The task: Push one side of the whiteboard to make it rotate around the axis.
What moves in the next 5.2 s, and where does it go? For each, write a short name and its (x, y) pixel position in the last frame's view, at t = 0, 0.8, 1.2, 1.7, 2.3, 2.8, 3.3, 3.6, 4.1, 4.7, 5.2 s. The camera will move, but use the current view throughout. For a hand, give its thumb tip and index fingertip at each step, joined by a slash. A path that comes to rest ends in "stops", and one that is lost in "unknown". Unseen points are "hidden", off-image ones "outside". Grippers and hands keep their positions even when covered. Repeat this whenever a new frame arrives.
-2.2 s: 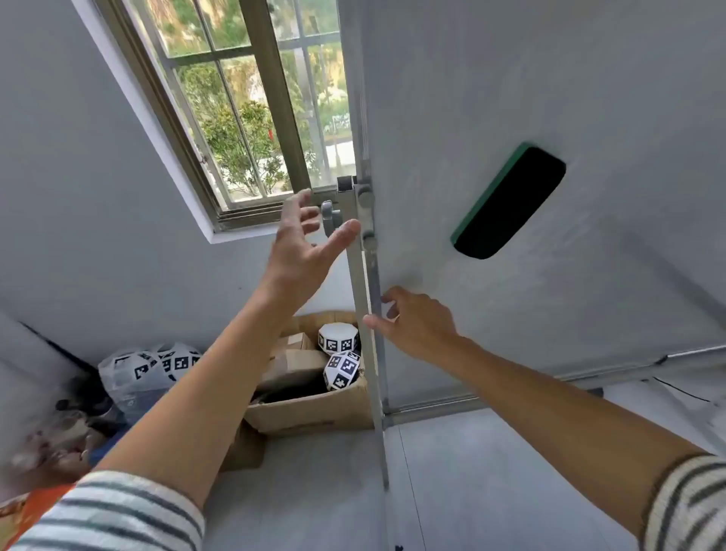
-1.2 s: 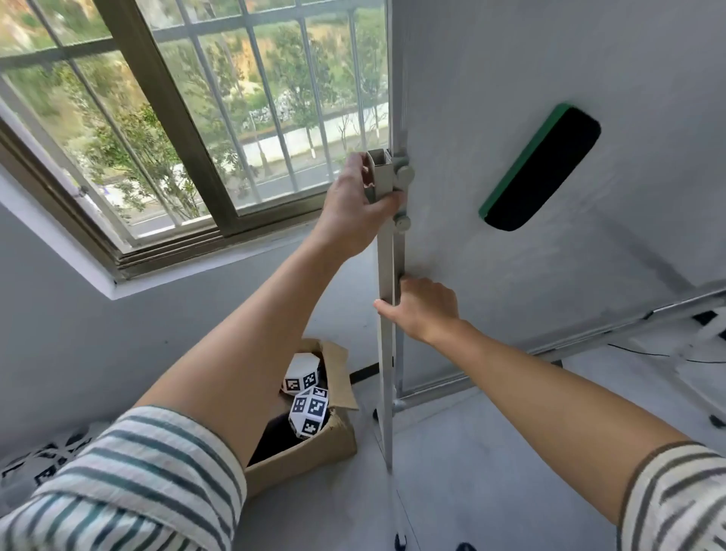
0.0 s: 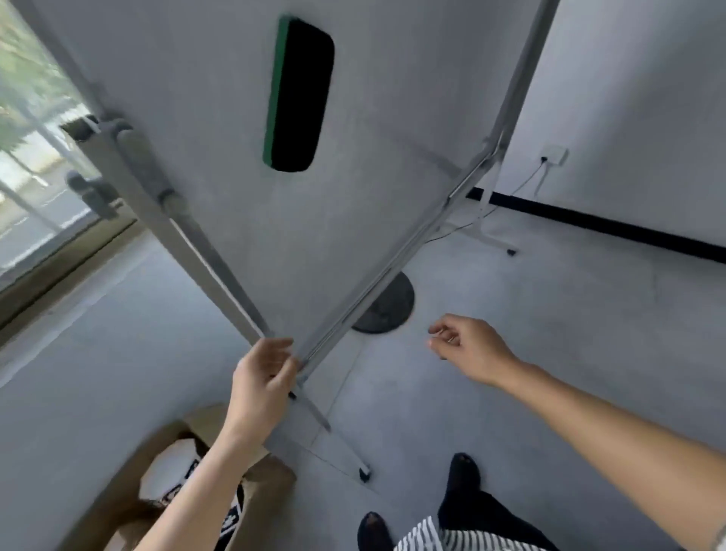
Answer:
large whiteboard on wheeled stand: (340, 159) (340, 159) (340, 159) (340, 159) (340, 159) outside outside outside outside outside outside
left hand: (294, 357)/(293, 343) (531, 260)/(531, 253) (552, 161)/(554, 156) (593, 61)/(598, 53) outside outside outside outside outside outside outside
right hand: (427, 343)/(430, 339) (693, 291)/(694, 286) (695, 187)/(694, 184) (693, 111)/(691, 109) (567, 27)/(555, 16) (556, 36)/(544, 38) (609, 46)/(601, 38) (670, 59)/(651, 57) outside outside outside

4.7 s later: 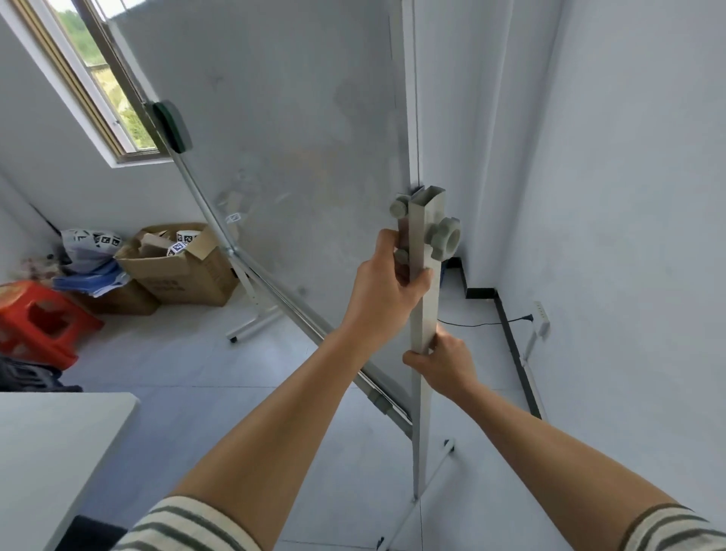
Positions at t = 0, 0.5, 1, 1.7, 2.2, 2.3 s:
large whiteboard on wheeled stand: (295, 170) (286, 266) (486, 543) hidden hidden hidden
left hand: (432, 267)/(412, 250) (506, 459)/(472, 418) unknown
right hand: (407, 356)/(423, 346) (434, 507)/(455, 483) outside unknown

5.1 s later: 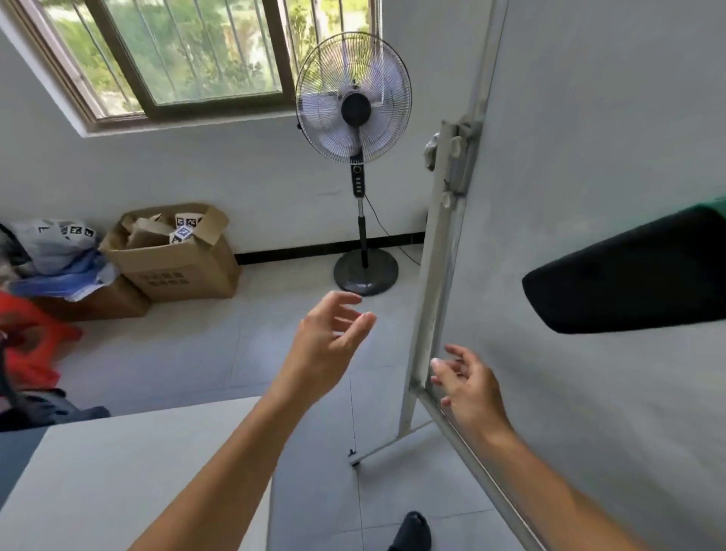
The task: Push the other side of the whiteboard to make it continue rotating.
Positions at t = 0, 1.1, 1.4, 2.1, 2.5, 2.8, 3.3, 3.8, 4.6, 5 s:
large whiteboard on wheeled stand: (601, 307) (642, 156) (696, 165) outside outside outside outside hidden hidden hidden
left hand: (373, 316)/(369, 305) (552, 157)/(539, 143) (588, 154)/(587, 146) (598, 91)/(648, 83) (628, 93)/(653, 58) (685, 117)/(725, 77) outside unknown
right hand: (434, 361)/(443, 347) (490, 243)/(518, 245) (519, 245)/(549, 249) (548, 201)/(586, 211) (585, 182)/(617, 217) (616, 220)/(647, 249) outside outside unknown

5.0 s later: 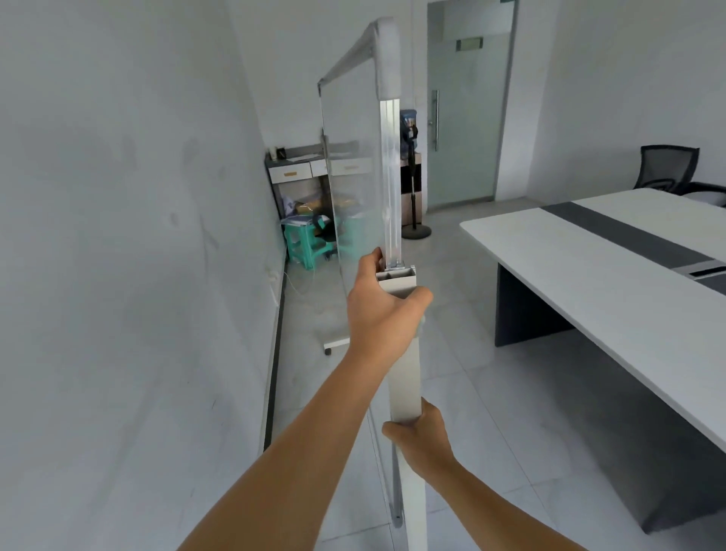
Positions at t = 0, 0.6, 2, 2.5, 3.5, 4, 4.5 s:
large whiteboard on wheeled stand: (363, 227) (350, 173) (373, 130) (393, 121) (436, 110) (457, 106) (470, 102)
left hand: (422, 293)/(397, 252) (383, 200)/(372, 181) (380, 143)/(379, 136) (393, 134)/(394, 126) (429, 119)/(431, 112) (448, 113)/(450, 109) (459, 110)/(460, 105)
right hand: (387, 432)/(400, 423) (364, 299)/(372, 293) (372, 202)/(375, 197) (385, 183)/(388, 182) (420, 156)/(423, 153) (439, 147)/(443, 146) (451, 142)/(455, 141)

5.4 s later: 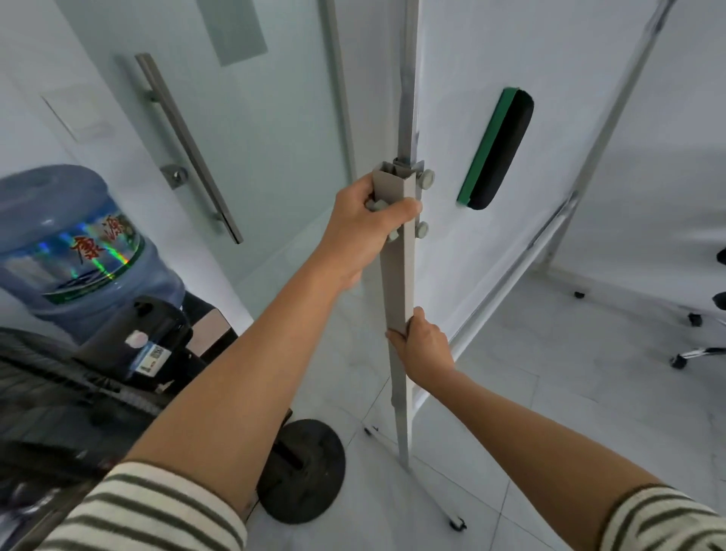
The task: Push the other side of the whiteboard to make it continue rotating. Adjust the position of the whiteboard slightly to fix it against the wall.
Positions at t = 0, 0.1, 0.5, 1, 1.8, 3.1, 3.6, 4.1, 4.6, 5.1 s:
large whiteboard on wheeled stand: (499, 170) (471, 174) (436, 194) (469, 331) outside (368, 209) (368, 209) (368, 209) (368, 209) (291, 172)
left hand: (415, 206)/(410, 200) (385, 205)/(380, 199) (365, 233)/(360, 221) (337, 436)/(333, 393) unknown
right hand: (390, 329)/(408, 331) (372, 325)/(390, 328) (354, 355)/(373, 356) (336, 520)/(363, 523) outside outside outside outside (584, 150)/(577, 133) (517, 139)/(504, 133)

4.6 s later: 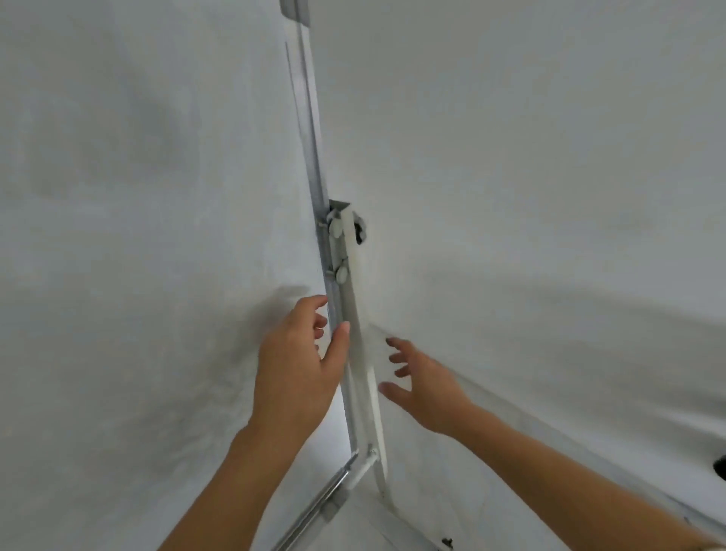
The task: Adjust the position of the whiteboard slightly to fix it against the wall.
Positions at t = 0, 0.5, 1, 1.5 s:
large whiteboard on wheeled stand: (159, 261) (144, 223) (90, 243) (60, 273)
left hand: (346, 319)/(330, 295) (307, 228)/(296, 231) (253, 200)/(242, 198) (266, 210)/(255, 207)
right hand: (379, 383)/(388, 339) (319, 318)/(314, 299) (281, 278)/(276, 270) (294, 294)/(290, 284)

